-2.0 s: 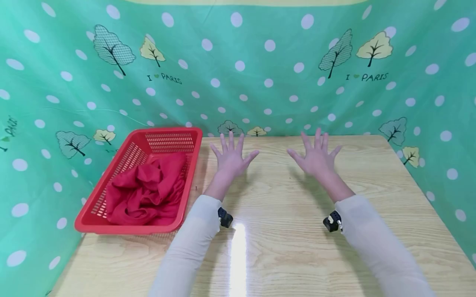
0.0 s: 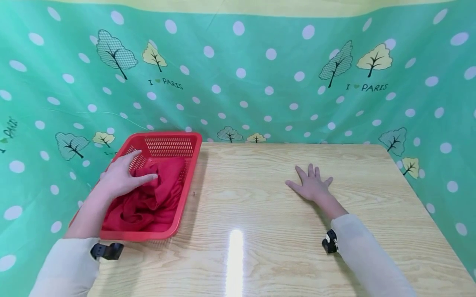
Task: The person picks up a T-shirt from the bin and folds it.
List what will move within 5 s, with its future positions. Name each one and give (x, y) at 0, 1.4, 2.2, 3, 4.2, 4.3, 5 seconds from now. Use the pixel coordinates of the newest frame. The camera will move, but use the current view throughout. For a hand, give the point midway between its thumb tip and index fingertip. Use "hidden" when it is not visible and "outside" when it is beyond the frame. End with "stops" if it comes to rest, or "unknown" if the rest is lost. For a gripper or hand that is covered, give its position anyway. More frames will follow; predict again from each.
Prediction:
red T-shirt: (149, 198) (156, 197) (139, 168) (200, 148) (272, 168) (273, 171) (274, 181)
left hand: (144, 163) (158, 190) (132, 148) (196, 121) (254, 146) (252, 147) (224, 159)

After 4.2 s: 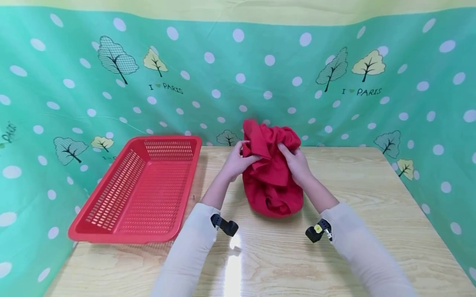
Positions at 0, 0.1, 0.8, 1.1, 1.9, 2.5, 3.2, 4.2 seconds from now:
red T-shirt: (272, 169) (273, 172) (273, 183) (275, 182) (275, 185) (272, 188) (272, 202) (268, 205)
left hand: (254, 149) (251, 150) (223, 162) (232, 159) (247, 193) (251, 197) (249, 196) (249, 202)
right hand: (278, 142) (281, 143) (316, 163) (320, 161) unknown

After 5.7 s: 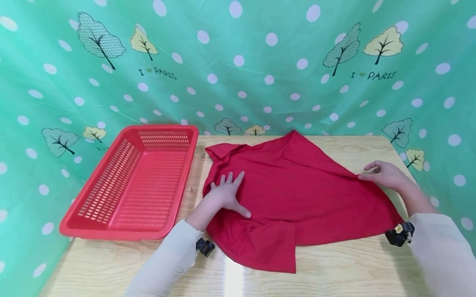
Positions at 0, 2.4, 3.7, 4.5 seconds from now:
left hand: (243, 192) (240, 159) (231, 151) (261, 207)

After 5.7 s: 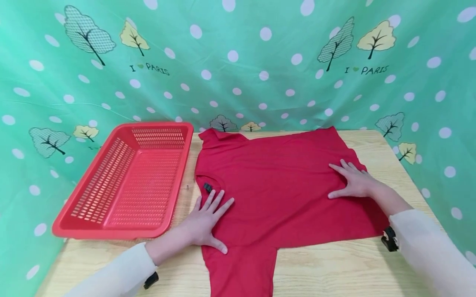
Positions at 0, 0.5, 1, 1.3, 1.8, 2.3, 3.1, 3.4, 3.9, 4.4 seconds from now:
left hand: (228, 227) (232, 225) (248, 197) (240, 197) (235, 149) (220, 136) (222, 145) (223, 147) (225, 146) (227, 127)
right hand: (330, 180) (333, 177) (314, 168) (325, 166) (319, 158) (327, 143) (341, 143) (341, 146) (340, 153) (345, 141)

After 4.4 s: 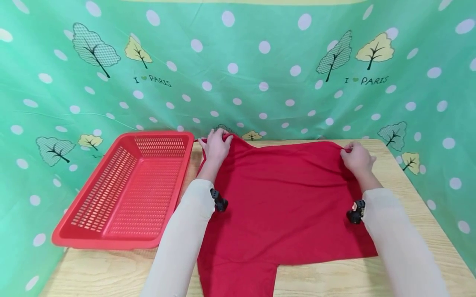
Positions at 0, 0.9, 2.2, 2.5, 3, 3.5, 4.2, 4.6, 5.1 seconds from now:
red T-shirt: (283, 206) (286, 208) (287, 214) (287, 214) (287, 214) (285, 214) (283, 202) (281, 200) (282, 195)
left hand: (227, 135) (230, 135) (247, 199) (248, 216) (241, 199) (236, 197) (237, 181) (235, 189) (234, 184)
right hand: (345, 149) (353, 142) (364, 176) (362, 183) (357, 170) (336, 176) (335, 177) (333, 181) (332, 176)

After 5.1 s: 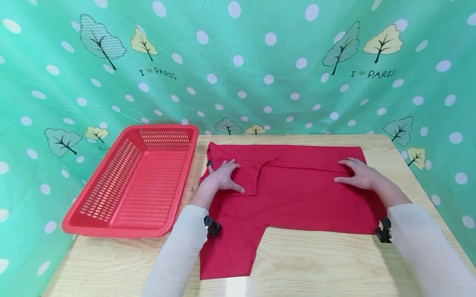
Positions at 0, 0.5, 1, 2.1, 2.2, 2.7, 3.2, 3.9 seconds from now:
left hand: (239, 178) (237, 189) (236, 219) (220, 263) (220, 259) (217, 238) (215, 228) (214, 187)
right hand: (337, 172) (344, 184) (349, 209) (364, 235) (364, 234) (367, 231) (369, 231) (371, 209)

